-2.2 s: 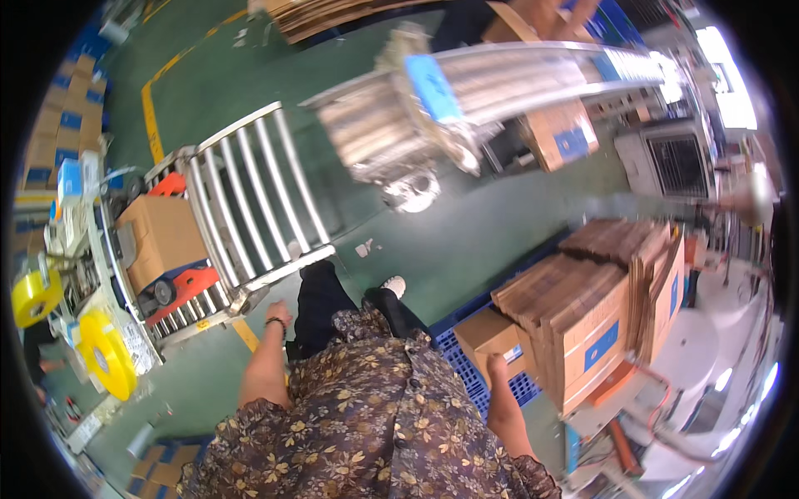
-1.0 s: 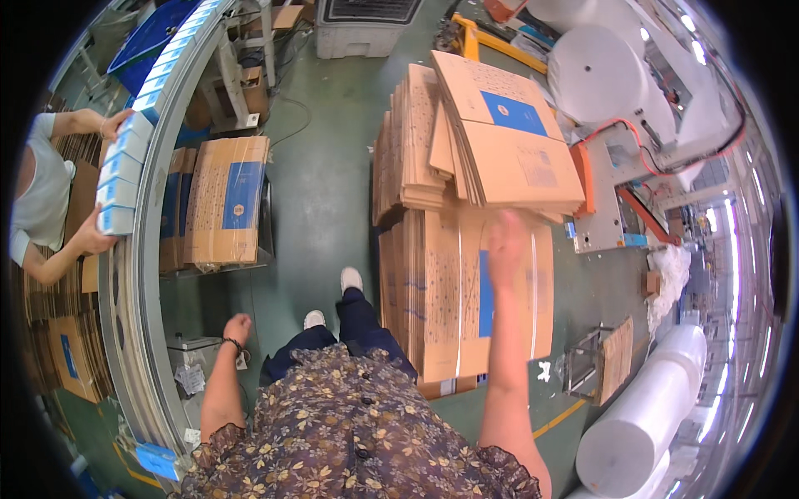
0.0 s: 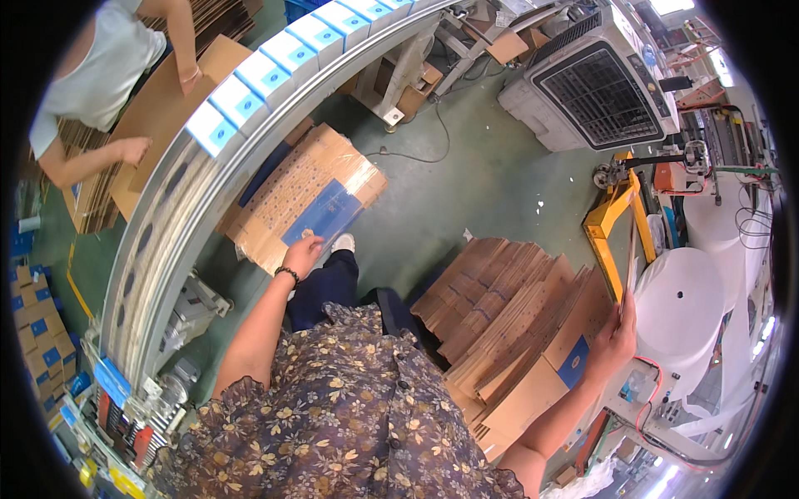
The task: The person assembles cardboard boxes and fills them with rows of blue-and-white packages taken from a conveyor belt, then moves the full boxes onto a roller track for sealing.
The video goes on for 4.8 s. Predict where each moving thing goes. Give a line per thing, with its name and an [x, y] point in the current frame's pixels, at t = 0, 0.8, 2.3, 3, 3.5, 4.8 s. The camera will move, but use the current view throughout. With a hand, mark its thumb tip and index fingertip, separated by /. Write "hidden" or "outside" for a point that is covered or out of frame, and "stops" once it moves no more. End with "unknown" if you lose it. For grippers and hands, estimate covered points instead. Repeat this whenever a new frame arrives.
brown cardboard box with blue label: [630, 268] [325, 163] [349, 160] [289, 244] [346, 184] [319, 195]
left hand: [320, 248]/[321, 241] [268, 176]/[248, 169] [367, 156]/[368, 151] [231, 316]/[222, 317] [293, 226]/[282, 221] [272, 252]/[246, 255]
right hand: [617, 311]/[629, 292] [437, 144]/[426, 142] [440, 147]/[429, 136] [361, 175]/[364, 179] [326, 250]/[333, 235] [387, 151]/[385, 132]

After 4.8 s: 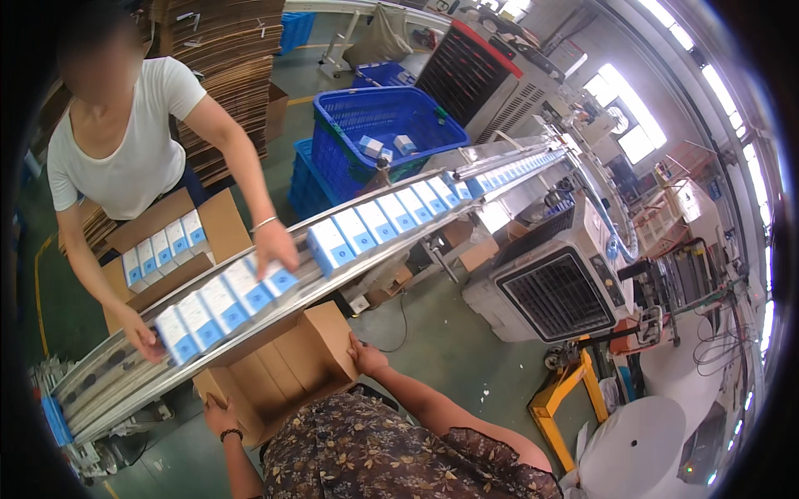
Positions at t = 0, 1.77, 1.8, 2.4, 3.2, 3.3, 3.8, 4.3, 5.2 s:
brown cardboard box with blue label: [281, 371] [291, 361] [293, 360] [302, 355] [308, 356] [308, 356] [308, 356] [308, 356] [322, 360]
row of blue-and-white packages: hidden [270, 280] [270, 280] [270, 280] [270, 280] [270, 280] [236, 285] [249, 338] [314, 358]
left hand: [229, 398]/[206, 390] [286, 475]/[287, 473] [287, 473]/[287, 470] [239, 441]/[241, 435] [183, 407]/[176, 403] [187, 366]/[177, 358] [210, 307]/[185, 314] [242, 381]/[167, 359] [314, 361]/[304, 345]
right hand: [349, 350]/[352, 331] [355, 352]/[366, 339] [356, 353]/[367, 339] [368, 350]/[376, 328] [355, 298]/[358, 290] [337, 270]/[340, 253] [270, 280]/[291, 239] [338, 309]/[356, 261] [380, 382]/[371, 372]

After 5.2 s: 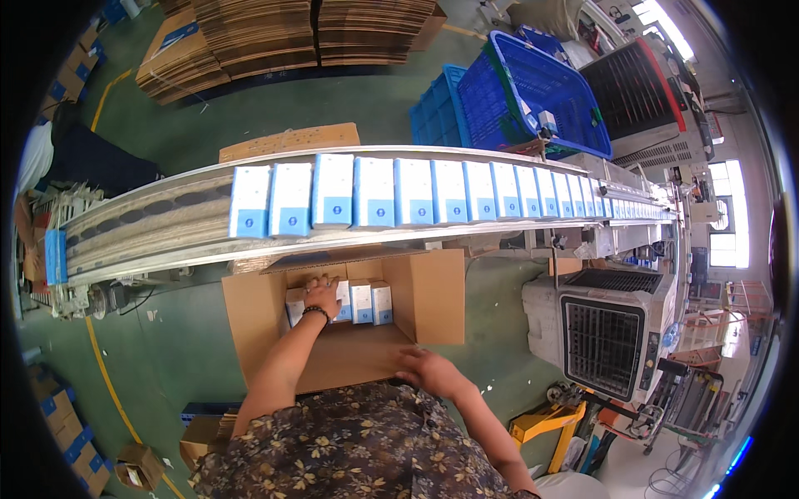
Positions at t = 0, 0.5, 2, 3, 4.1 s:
row of blue-and-white packages: [340, 303] [336, 306] [323, 314] [323, 314] hidden
row of blue-and-white packages: [332, 193] [332, 193] [329, 276] [343, 273] [343, 273]
row of blue-and-white packages: [502, 191] [502, 191] [502, 191] [294, 196] [350, 320]
left hand: [338, 301]/[335, 280] [323, 304]/[333, 294] [303, 335]/[304, 300] [218, 215]/[188, 208] [333, 351]/[309, 349]
right hand: [400, 374]/[396, 355] [382, 338]/[375, 323] [346, 313]/[346, 284] [342, 195]/[385, 157] [418, 321]/[419, 303]

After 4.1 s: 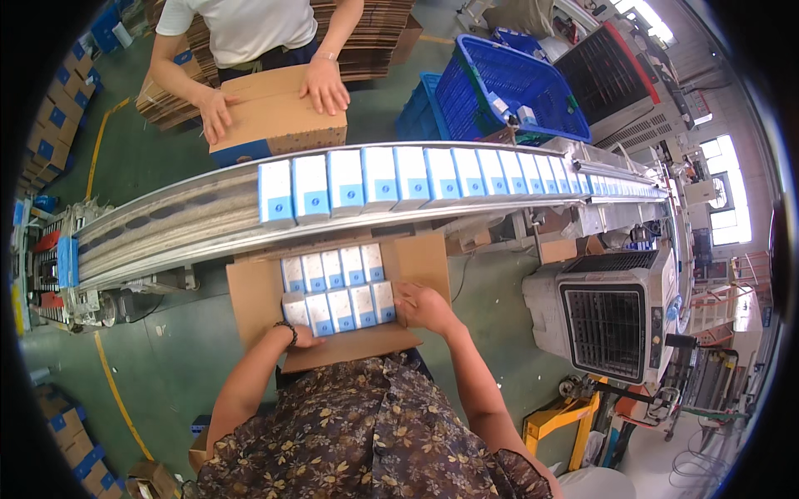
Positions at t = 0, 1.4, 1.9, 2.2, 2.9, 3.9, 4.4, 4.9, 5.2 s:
row of blue-and-white packages: [346, 182] [328, 265] [332, 266] [332, 268] [332, 268] [332, 268] [332, 268] hidden hidden
row of blue-and-white packages: [489, 172] [489, 172] [489, 172] [489, 172] [320, 273] [337, 308] stops
row of blue-and-white packages: hidden [489, 166] [489, 166] [489, 166] [489, 166] [365, 173] [309, 187] [330, 266] [335, 260]
left hand: [327, 341]/[306, 342] [315, 332]/[302, 293] [310, 296]/[300, 274] [284, 229]/[276, 207] [229, 317]/[203, 280] [288, 199]/[268, 191] [253, 241]/[200, 210] [309, 287]/[271, 274] [313, 262]/[285, 269]
right hand: [399, 301]/[399, 285] [385, 314]/[393, 282] [358, 284]/[356, 268] [417, 202]/[423, 185] [408, 276]/[445, 228] [424, 178]/[443, 160] [420, 211]/[476, 166] [375, 266]/[408, 241] [363, 254]/[399, 232]

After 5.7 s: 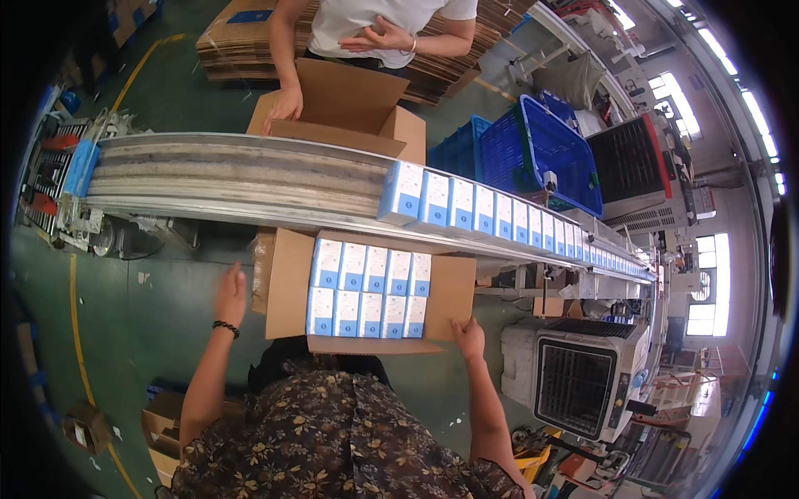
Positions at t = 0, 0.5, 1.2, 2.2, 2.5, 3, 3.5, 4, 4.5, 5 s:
brown cardboard box with blue label: [371, 293] [373, 291] [308, 297] [59, 258] [66, 198] [60, 171] [56, 168] hidden hidden hidden
left hand: [244, 281]/[238, 263] [362, 267]/[360, 239] [239, 284]/[238, 293] [27, 249]/[25, 260] [59, 193]/[56, 180] [55, 168]/[55, 154] [61, 165]/[65, 157] [101, 278]/[105, 279] [157, 301]/[158, 297] [223, 342]/[227, 341]
right hand: [448, 325]/[464, 321] [402, 302]/[426, 281] [392, 275]/[381, 274] [83, 217]/[83, 227] [87, 190]/[92, 196] [71, 170]/[76, 175] [89, 306]/[94, 312] [119, 379]/[119, 377] [230, 494]/outside outside

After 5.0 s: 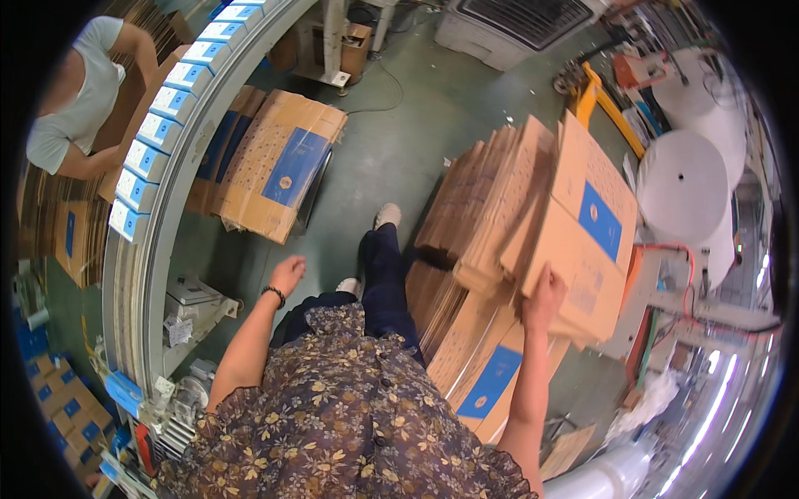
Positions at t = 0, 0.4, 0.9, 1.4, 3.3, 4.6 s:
brown cardboard box with blue label: [587, 231] [626, 120] [301, 57] [240, 104] [259, 175] [274, 73]
left hand: [301, 266]/[304, 264] [280, 197]/[283, 198] [235, 105]/[219, 92] [207, 142]/[198, 130] [229, 263]/[231, 271] [228, 89]/[208, 88]
right hand: [534, 290]/[549, 266] [636, 140]/[640, 124] [424, 12]/[413, 8] [333, 29]/[321, 36] [310, 103]/[315, 109] [332, 33]/[325, 24]

